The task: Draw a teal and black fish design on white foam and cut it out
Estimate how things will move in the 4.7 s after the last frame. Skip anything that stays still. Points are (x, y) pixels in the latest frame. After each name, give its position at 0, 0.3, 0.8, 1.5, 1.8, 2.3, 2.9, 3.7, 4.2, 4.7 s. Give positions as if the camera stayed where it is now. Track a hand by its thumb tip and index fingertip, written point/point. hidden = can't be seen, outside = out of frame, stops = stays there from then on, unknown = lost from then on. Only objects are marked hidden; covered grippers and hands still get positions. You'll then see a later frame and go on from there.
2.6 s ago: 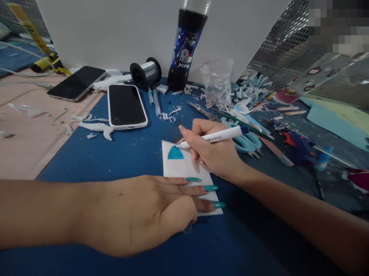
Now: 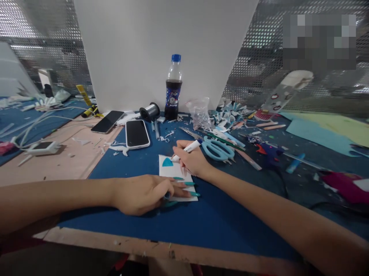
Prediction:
left hand: (164, 201)/(166, 206) (165, 201)/(165, 206) (164, 201)/(170, 204) (165, 202)/(177, 201) (164, 202)/(182, 199) (163, 202)/(186, 193) (166, 202)/(168, 205) (166, 202)/(163, 206) (166, 200)/(179, 203) (167, 201)/(172, 206)

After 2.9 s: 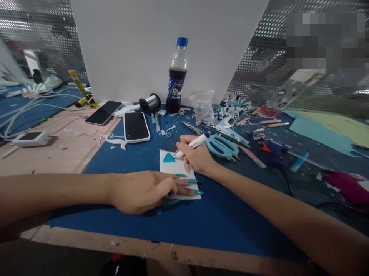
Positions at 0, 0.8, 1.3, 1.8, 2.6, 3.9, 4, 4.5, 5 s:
left hand: (168, 200)/(171, 205) (168, 200)/(166, 205) (168, 198)/(182, 202) (169, 199)/(175, 205) (165, 199)/(179, 204) (166, 200)/(174, 205) (167, 202)/(171, 206) (168, 201)/(172, 206) (167, 202)/(175, 205)
right hand: (176, 146)/(190, 151) (176, 148)/(191, 151) (171, 140)/(187, 151) (169, 139)/(184, 150) (168, 140)/(184, 151) (167, 141)/(185, 153) (166, 141)/(185, 153) (166, 144)/(185, 153) (169, 143)/(187, 153)

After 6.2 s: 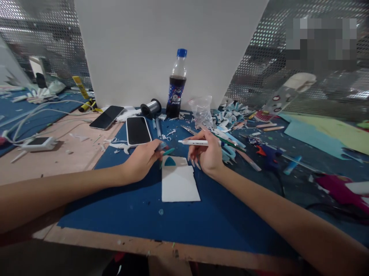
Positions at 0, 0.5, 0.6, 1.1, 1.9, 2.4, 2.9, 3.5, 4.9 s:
white foam sheet with teal drawing: (179, 179) (179, 179) (179, 179) (179, 179) (179, 179) (179, 179) (179, 179) (184, 184) (173, 167)
white marker with blue end: (196, 143) (195, 149) (196, 147) (197, 167) (195, 193) (199, 203) (206, 142) (194, 132) hidden
clear cap of white marker: (163, 146) (166, 153) (165, 153) (169, 161) (163, 184) (166, 193) (185, 137) hidden hidden
left hand: (166, 155)/(165, 148) (168, 161)/(169, 152) (169, 161)/(170, 151) (167, 172)/(169, 162) (168, 189)/(160, 188) (169, 197)/(162, 194) (171, 171)/(170, 141) (170, 205)/(182, 152) (167, 158)/(167, 147)
right hand: (201, 125)/(194, 143) (192, 131)/(188, 149) (186, 133)/(190, 148) (188, 153)/(190, 171) (183, 181)/(191, 191) (183, 200)/(198, 197) (198, 131)/(198, 141) (189, 130)/(194, 130) (167, 138)/(174, 142)

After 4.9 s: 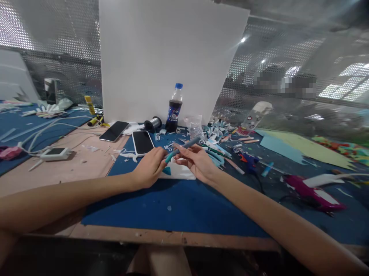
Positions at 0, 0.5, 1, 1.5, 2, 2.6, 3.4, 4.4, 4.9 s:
dark grey marker: (187, 146) (195, 168) (247, 157) (191, 149) (193, 156) stops
clear cap of grey marker: (171, 154) (165, 153) (161, 153) (164, 156) stops
left hand: (170, 165)/(169, 156) (167, 180)/(170, 169) (169, 167)/(171, 155) (168, 181)/(163, 164) (168, 180)/(163, 165) stops
right hand: (175, 145)/(178, 150) (164, 165)/(189, 178) (239, 137)/(243, 167) (176, 146)/(183, 148) (172, 155)/(184, 161) (172, 158)/(187, 163) (171, 160)/(186, 163) stops

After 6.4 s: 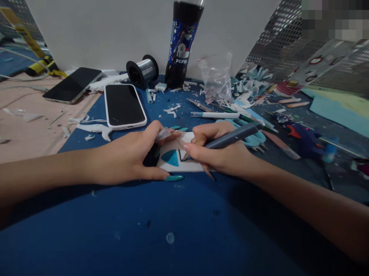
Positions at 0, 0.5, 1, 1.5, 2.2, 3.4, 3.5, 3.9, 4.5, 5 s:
right hand: (178, 144)/(213, 156) (180, 150)/(210, 161) (180, 152)/(211, 162) (177, 140)/(208, 146) (173, 140)/(206, 146) (178, 145)/(212, 148) (178, 146)/(212, 149) (179, 150)/(213, 151) (182, 149)/(214, 153) (181, 155)/(214, 157)

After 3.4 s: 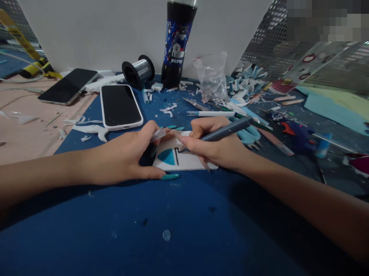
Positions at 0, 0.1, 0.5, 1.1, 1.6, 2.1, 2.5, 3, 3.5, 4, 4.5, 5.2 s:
right hand: (173, 143)/(207, 146) (174, 145)/(207, 147) (175, 148)/(208, 149) (177, 148)/(208, 151) (176, 153)/(209, 154) (175, 155)/(206, 155) (174, 156)/(205, 153) (174, 154)/(205, 153) (173, 144)/(204, 145) (172, 142)/(203, 146) (170, 136)/(203, 143) (172, 140)/(206, 145)

